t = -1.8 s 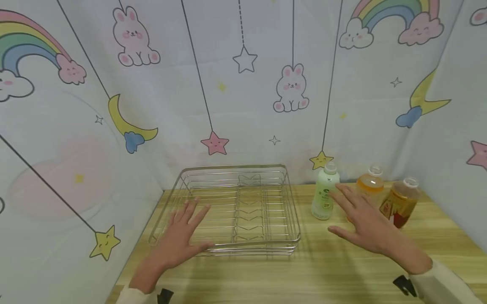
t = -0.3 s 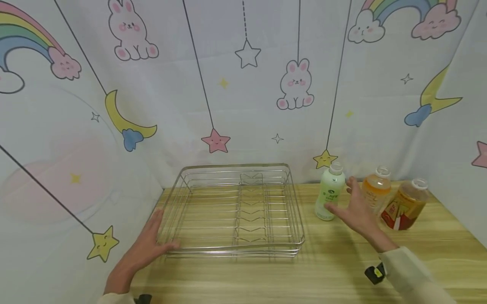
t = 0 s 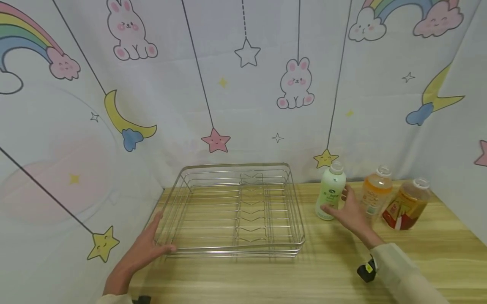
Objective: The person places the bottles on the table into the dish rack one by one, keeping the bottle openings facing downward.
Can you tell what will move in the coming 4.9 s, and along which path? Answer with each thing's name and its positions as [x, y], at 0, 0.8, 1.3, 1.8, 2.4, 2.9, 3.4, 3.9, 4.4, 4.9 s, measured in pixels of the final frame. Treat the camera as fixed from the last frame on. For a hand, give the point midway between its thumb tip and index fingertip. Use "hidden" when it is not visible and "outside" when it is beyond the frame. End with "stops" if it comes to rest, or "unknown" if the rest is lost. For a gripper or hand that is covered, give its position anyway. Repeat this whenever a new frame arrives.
pale green plastic bottle: [331, 193] [331, 192] [330, 192] [330, 191] [332, 189] [328, 184] [322, 179] [312, 179] [305, 181] [296, 186]
right hand: [327, 192] [323, 197] [324, 197] [322, 196] [323, 194] [320, 192] [316, 187] [309, 187] [305, 188] [301, 190]

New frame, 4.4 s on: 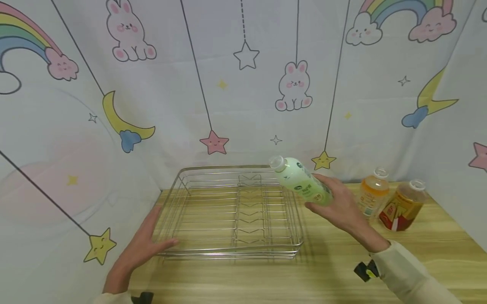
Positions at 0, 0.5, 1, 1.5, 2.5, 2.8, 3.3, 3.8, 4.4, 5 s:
pale green plastic bottle: [303, 182] [294, 187] [282, 192] [274, 201] [257, 211] [256, 211] [254, 212] [255, 213] stops
left hand: [167, 218] [184, 215] [201, 210] [213, 208] [230, 208] [233, 209] [233, 212] [232, 212] stops
right hand: [303, 189] [299, 191] [292, 195] [284, 201] [271, 208] [268, 208] [266, 209] [270, 208] [295, 198] [289, 200]

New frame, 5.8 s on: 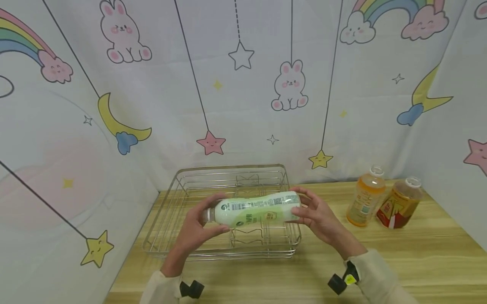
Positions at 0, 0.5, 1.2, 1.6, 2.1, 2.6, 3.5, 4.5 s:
pale green plastic bottle: [254, 209] [270, 193] [285, 181] [287, 178] [291, 173] [292, 173] [281, 177] [282, 175]
left hand: [223, 210] [206, 207] [180, 210] [167, 213] [162, 221] [162, 226] stops
right hand: [285, 198] [298, 183] [311, 171] [311, 167] [312, 161] [308, 159] [289, 165] [292, 164]

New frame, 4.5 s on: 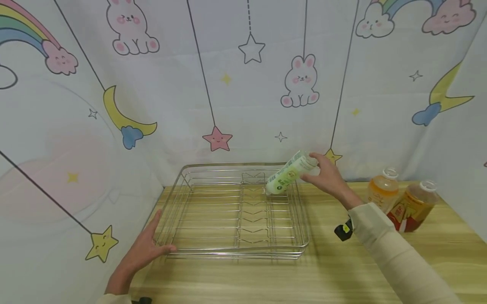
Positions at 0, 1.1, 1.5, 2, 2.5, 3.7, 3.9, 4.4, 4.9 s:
clear bottle with orange label: [382, 193] [382, 193] [382, 193] [382, 193] [382, 193] [387, 203] stops
right hand: [301, 163] [377, 153] [388, 172] [383, 180] [378, 184] [364, 205] [364, 204] [363, 202] [360, 200]

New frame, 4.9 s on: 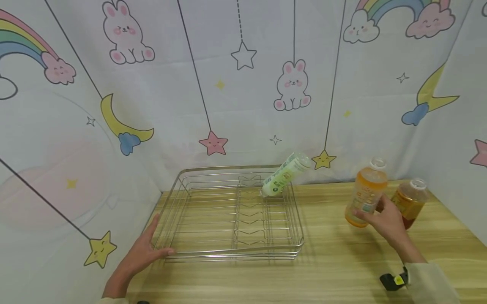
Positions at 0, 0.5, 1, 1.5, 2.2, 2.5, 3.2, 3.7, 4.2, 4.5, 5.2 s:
clear bottle with orange label: [366, 194] [358, 193] [351, 190] [338, 186] [318, 189] [312, 189] [298, 191] [286, 196] [277, 203] [272, 206] [260, 214]
right hand: [353, 199] [346, 199] [339, 197] [328, 193] [314, 195] [310, 196] [302, 197] [295, 201] [288, 204] [285, 205] [274, 209]

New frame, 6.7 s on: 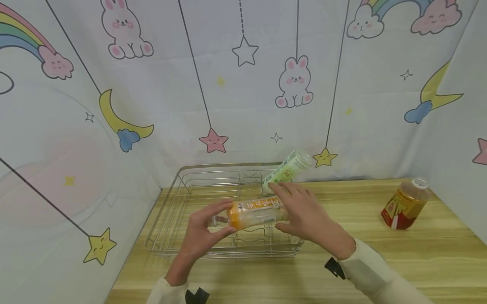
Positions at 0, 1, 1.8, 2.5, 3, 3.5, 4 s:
clear bottle with orange label: [256, 213] [259, 213] [259, 212] [272, 205] [286, 198] [301, 189] [314, 184]
left hand: [231, 216] [225, 217] [224, 217] [211, 215] [193, 213] [178, 215] [173, 217]
right hand: [268, 205] [288, 203] [286, 203] [300, 197] [314, 191] [330, 183] [342, 179]

